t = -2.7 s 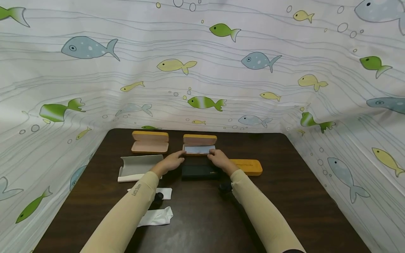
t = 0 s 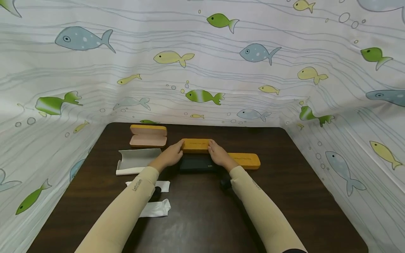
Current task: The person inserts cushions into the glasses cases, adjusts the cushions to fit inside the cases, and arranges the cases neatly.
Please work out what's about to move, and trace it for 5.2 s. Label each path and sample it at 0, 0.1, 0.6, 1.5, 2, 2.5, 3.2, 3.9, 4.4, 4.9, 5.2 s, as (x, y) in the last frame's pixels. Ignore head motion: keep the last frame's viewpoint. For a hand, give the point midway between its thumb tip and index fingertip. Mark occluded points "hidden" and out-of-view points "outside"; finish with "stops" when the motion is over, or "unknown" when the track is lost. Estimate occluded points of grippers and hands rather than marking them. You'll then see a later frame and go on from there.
smooth white cloth cushion: (159, 186) (159, 186) (159, 186) (159, 186) (143, 188) (143, 189) (141, 185) (139, 187) (137, 179) (137, 169) (136, 165)
left hand: (180, 145) (180, 145) (172, 147) (129, 179) (127, 191) (125, 191) (124, 187) (124, 185) (121, 176) (118, 166) (118, 162)
right hand: (205, 144) (204, 144) (194, 144) (165, 168) (158, 185) (159, 190) (156, 186) (153, 187) (152, 175) (152, 167) (151, 164)

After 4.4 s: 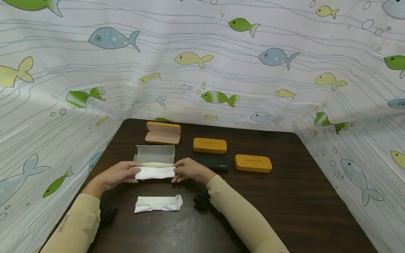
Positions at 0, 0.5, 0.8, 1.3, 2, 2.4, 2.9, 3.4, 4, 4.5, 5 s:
smooth white cloth cushion: (155, 173) (154, 164) (153, 161) (152, 158) (154, 159) (154, 159) (154, 159) (154, 159) hidden hidden hidden
left hand: (138, 170) (136, 160) (135, 156) (134, 154) (132, 149) (124, 142) (133, 146) (130, 150) (129, 173) (129, 172) (134, 183)
right hand: (167, 171) (167, 163) (166, 160) (165, 156) (167, 151) (171, 147) (168, 145) (167, 150) (167, 170) (167, 170) (168, 183)

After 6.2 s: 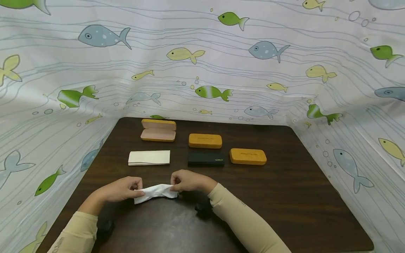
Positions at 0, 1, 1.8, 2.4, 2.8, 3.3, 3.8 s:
wrinkled white cloth cushion: (156, 192) (160, 180) (162, 169) (161, 160) (160, 152) (161, 147) hidden
left hand: (137, 195) (147, 177) (145, 165) (144, 155) (143, 147) (143, 142) unknown
right hand: (168, 191) (170, 177) (171, 167) (171, 157) (170, 149) (171, 144) unknown

